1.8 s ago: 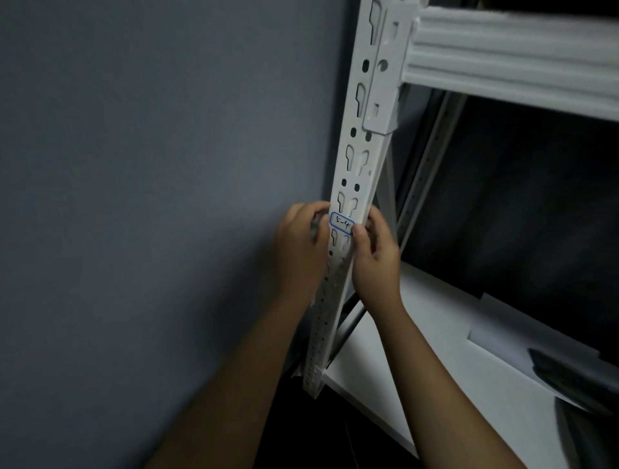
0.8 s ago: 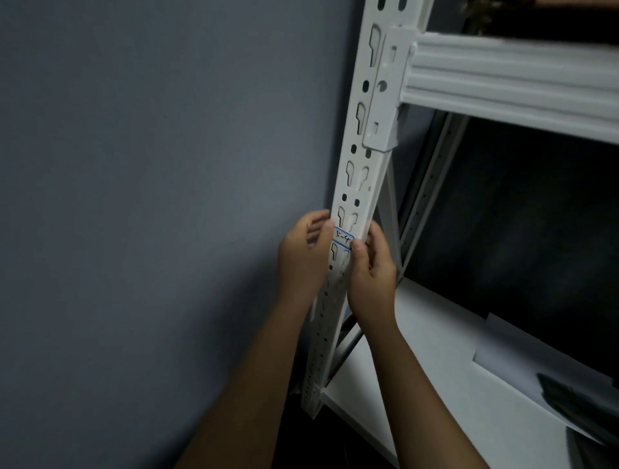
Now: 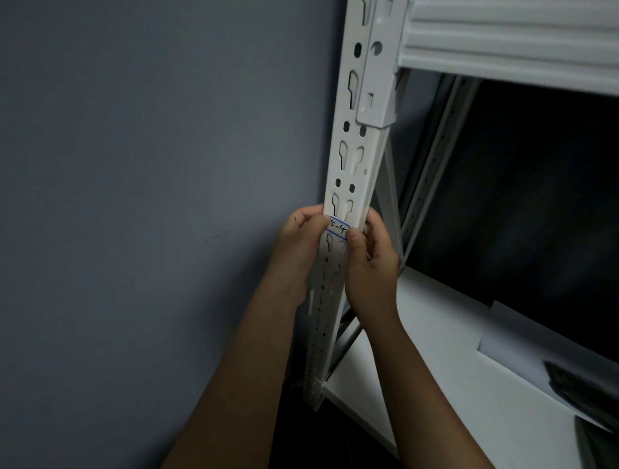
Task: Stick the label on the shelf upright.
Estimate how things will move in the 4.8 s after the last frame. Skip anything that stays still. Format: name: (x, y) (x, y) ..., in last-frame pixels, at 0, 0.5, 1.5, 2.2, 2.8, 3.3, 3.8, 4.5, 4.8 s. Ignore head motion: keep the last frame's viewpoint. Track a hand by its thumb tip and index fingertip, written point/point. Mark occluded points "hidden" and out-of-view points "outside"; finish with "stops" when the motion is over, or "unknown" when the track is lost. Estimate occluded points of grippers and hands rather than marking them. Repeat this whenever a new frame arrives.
left hand: (327, 220)/(334, 210) (314, 216)/(316, 202) (317, 216)/(322, 218) (311, 229)/(323, 231) (301, 249)/(308, 254) (320, 224)/(322, 222) (319, 226)/(305, 220) (324, 227)/(319, 226) (320, 226)/(322, 228)
right hand: (352, 228)/(356, 204) (352, 230)/(355, 206) (353, 229)/(357, 205) (346, 234)/(355, 214) (324, 259)/(319, 254) (365, 224)/(365, 218) (364, 227)/(365, 224) stops

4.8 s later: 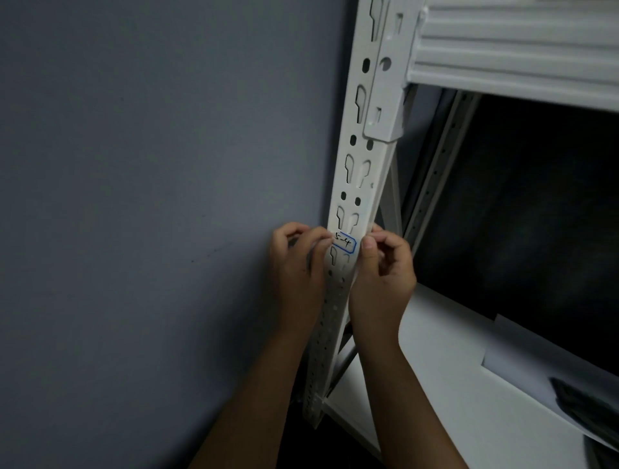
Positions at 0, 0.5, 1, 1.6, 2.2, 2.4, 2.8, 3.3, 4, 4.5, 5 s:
left hand: (324, 239)/(327, 241) (329, 245)/(321, 244) (325, 242)/(318, 242) (325, 243)/(320, 246) (327, 245)/(318, 248) (327, 249)/(317, 251) (326, 246)/(329, 250) (330, 248)/(335, 251) (321, 241)/(324, 241) (333, 242)/(320, 238) (316, 242)/(316, 246)
right hand: (367, 241)/(368, 237) (367, 239)/(368, 238) (368, 241)/(370, 237) (368, 241)/(370, 239) (367, 244)/(366, 241) (366, 245)/(367, 240) (359, 242)/(357, 230) (337, 252)/(335, 236) (366, 249)/(364, 243) (368, 250)/(367, 241) (361, 252)/(360, 246)

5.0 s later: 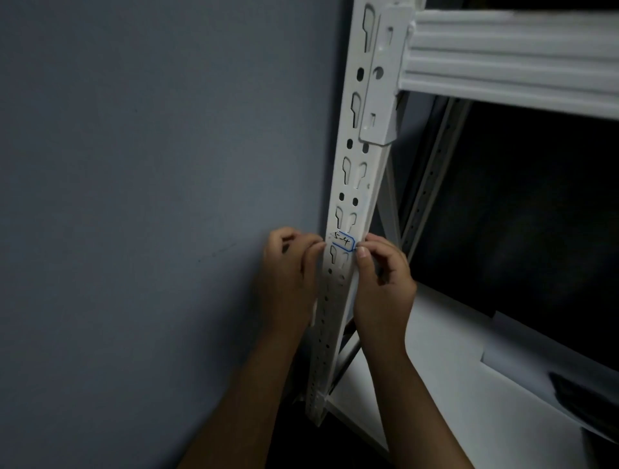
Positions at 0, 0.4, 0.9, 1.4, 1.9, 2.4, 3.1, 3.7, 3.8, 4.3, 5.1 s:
left hand: (316, 242)/(316, 245) (336, 238)/(331, 232) (329, 231)/(321, 217) (332, 236)/(350, 227) (333, 237)/(352, 226) (332, 237)/(347, 224) (330, 238)/(346, 226) (319, 241)/(315, 236) (326, 241)/(324, 235) (324, 244)/(321, 243) (322, 237)/(318, 236)
right hand: (359, 250)/(358, 244) (359, 251)/(358, 244) (368, 244)/(366, 238) stops

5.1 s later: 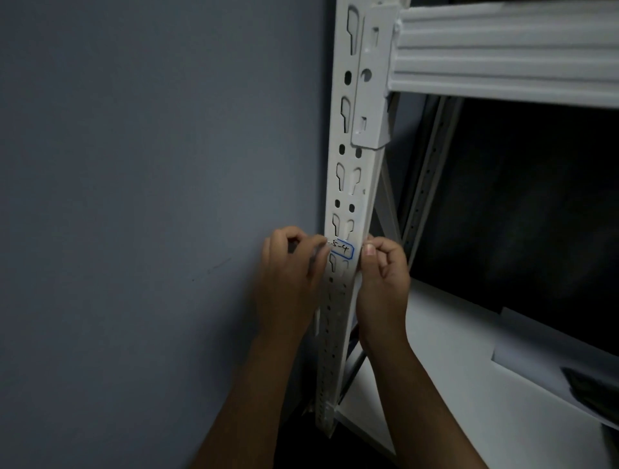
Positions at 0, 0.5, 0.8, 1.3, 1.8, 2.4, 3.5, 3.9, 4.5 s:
left hand: (320, 246)/(316, 245) (325, 245)/(320, 245) (324, 253)/(317, 254) (327, 244)/(326, 246) (326, 247)/(326, 251) (324, 239)/(330, 238) (311, 238)/(316, 233) (327, 245)/(322, 243) (328, 249)/(324, 246)
right hand: (368, 247)/(362, 247) (368, 247)/(365, 248) (367, 246)/(362, 247) (369, 247)/(364, 248) (369, 248)/(364, 249) (363, 244)/(363, 241) (354, 245)/(347, 240) (359, 245)/(354, 241) (358, 246)/(354, 243)

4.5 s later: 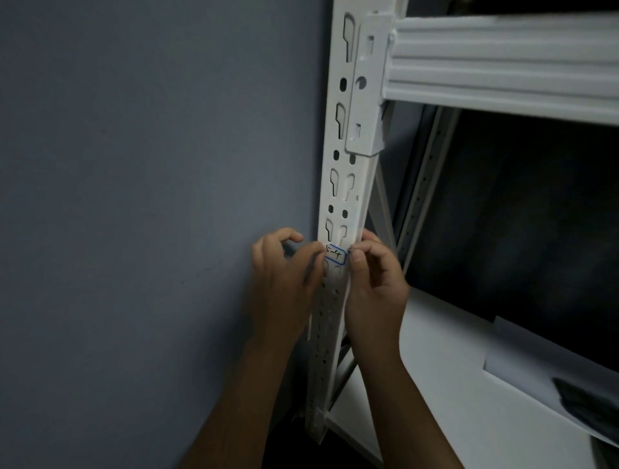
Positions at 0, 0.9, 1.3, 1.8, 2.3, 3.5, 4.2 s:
left hand: (320, 254)/(316, 251) (317, 256)/(314, 252) (321, 251)/(317, 253) (321, 254)/(316, 252) (319, 253)/(308, 250) (319, 255)/(302, 249) (315, 249)/(315, 248)

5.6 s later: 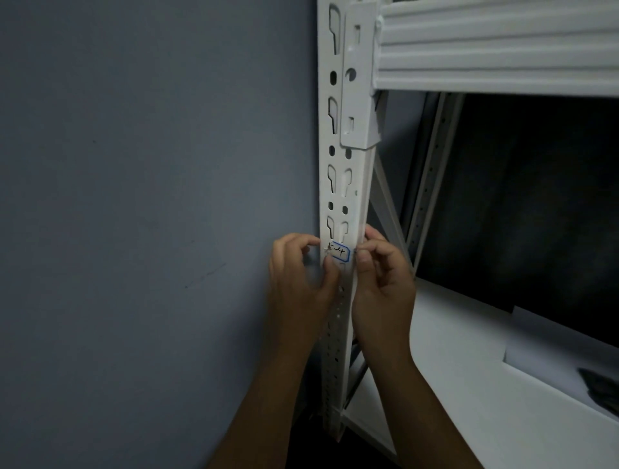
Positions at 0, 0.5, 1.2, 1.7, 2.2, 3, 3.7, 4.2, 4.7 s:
left hand: (330, 257)/(318, 244) (325, 251)/(325, 254) (327, 258)/(325, 263) (317, 255)/(328, 257) (322, 259)/(331, 262) (325, 251)/(316, 246) (317, 251)/(320, 254) (315, 259)/(320, 262) (323, 257)/(323, 256)
right hand: (355, 253)/(354, 254) (357, 254)/(353, 255) (358, 254)/(355, 256) (353, 260)/(346, 247) (337, 266)/(337, 252) (356, 254)/(355, 250) stops

